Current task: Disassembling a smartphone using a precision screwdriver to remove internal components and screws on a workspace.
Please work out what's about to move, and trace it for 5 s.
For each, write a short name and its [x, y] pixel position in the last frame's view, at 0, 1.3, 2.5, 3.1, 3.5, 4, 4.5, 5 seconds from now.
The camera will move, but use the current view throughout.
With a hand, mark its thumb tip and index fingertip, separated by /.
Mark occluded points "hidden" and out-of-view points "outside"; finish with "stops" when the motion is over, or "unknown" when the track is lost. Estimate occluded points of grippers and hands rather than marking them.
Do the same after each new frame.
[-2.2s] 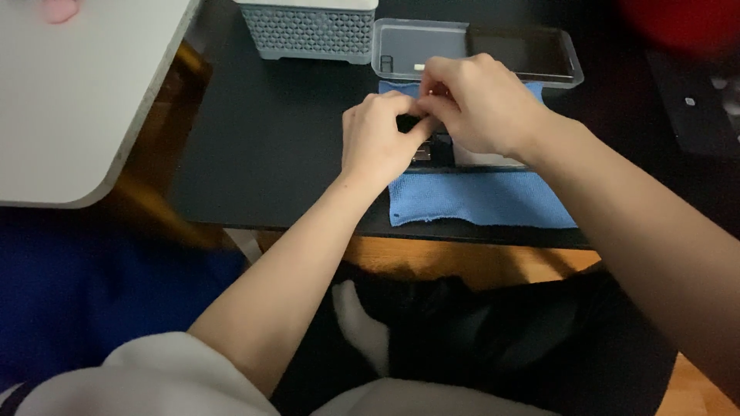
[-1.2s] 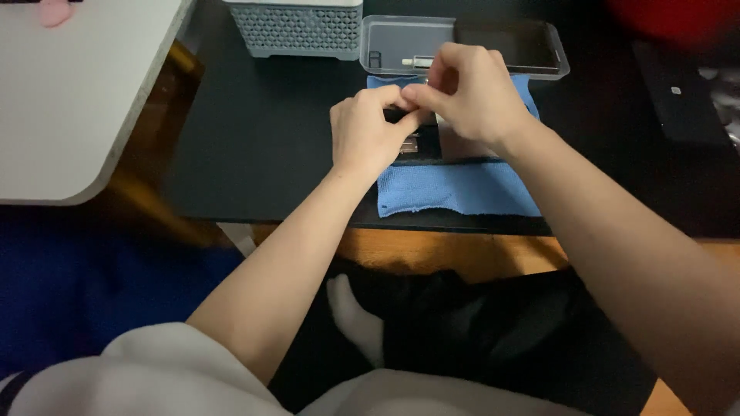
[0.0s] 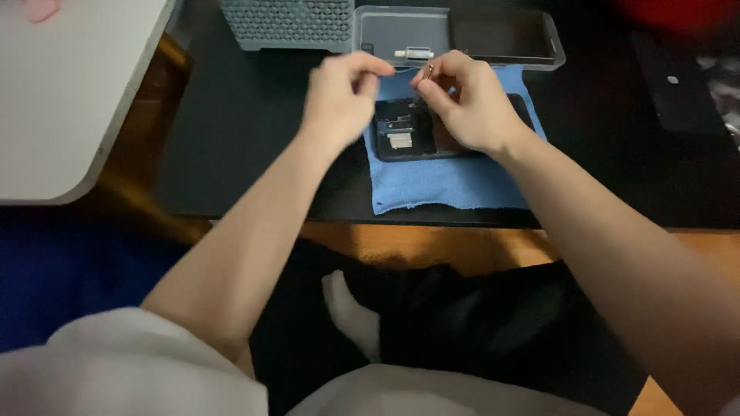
small metal precision screwdriver: [428, 74] [435, 110] [498, 45] [505, 38] [497, 39] [496, 41] [486, 57] [474, 77]
small white and silver cylindrical tool: [415, 53] [409, 101] [456, 20] [422, 44] [417, 56] stops
left hand: [370, 77]/[394, 72] [402, 105]/[407, 94] [450, 17]/[446, 24] [418, 41]/[421, 38] [411, 55]/[417, 50] [409, 57]/[411, 49] [416, 113]/[401, 86] [411, 104]/[405, 87]
right hand: [421, 83]/[417, 86] [448, 102]/[435, 101] [467, 25]/[460, 48] [477, 44]/[478, 53] [477, 49]/[472, 57] [470, 47]/[468, 53] [480, 19]/[455, 57] [492, 32]/[459, 69]

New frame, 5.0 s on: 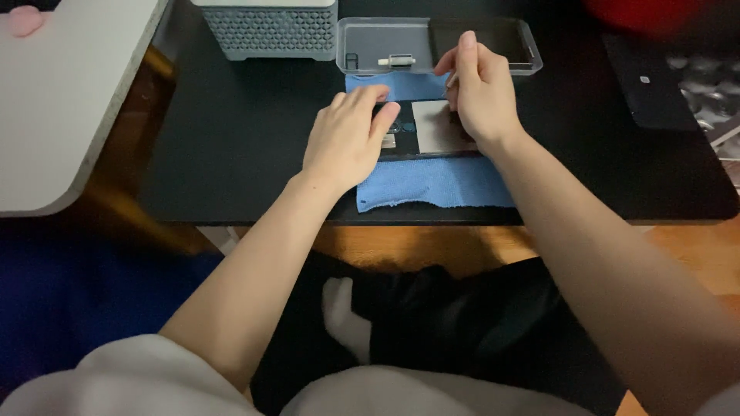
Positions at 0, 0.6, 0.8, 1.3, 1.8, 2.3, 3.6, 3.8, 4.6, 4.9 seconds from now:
small metal precision screwdriver: [452, 80] [447, 81] [447, 81] [456, 66] [432, 78] [394, 94] [543, 104] [501, 98] [400, 122] [390, 104]
left hand: [394, 108]/[387, 92] [364, 108]/[381, 91] [359, 115]/[380, 93] [356, 110]/[378, 94] [349, 112]/[367, 86] [352, 109]/[365, 80] [347, 112]/[363, 81] [336, 106]/[355, 74] [342, 115]/[359, 85] [344, 112]/[358, 91]
right hand: [467, 36]/[438, 73] [448, 44]/[438, 85] [445, 48]/[438, 85] [435, 59]/[439, 73] [418, 64]/[435, 95] [375, 84]/[411, 112] [554, 79]/[552, 107] [506, 69]/[499, 103] [395, 100]/[396, 129] [385, 83]/[384, 108]

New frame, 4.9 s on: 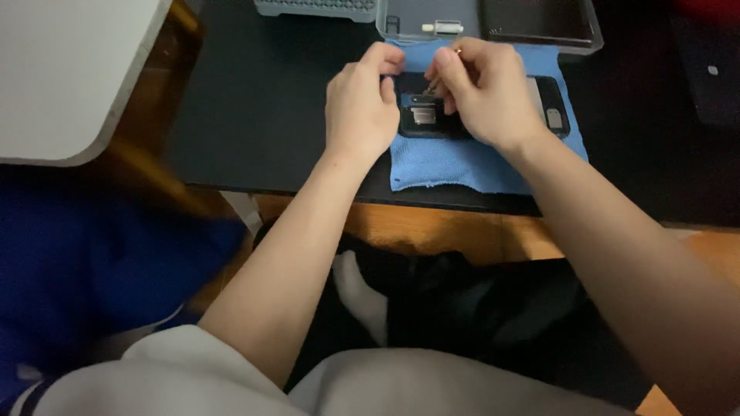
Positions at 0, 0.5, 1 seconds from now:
small metal precision screwdriver: [438, 76] [424, 67] [423, 68]
right hand: [437, 51]/[431, 80] [416, 46]/[418, 76] [413, 58]/[441, 75]

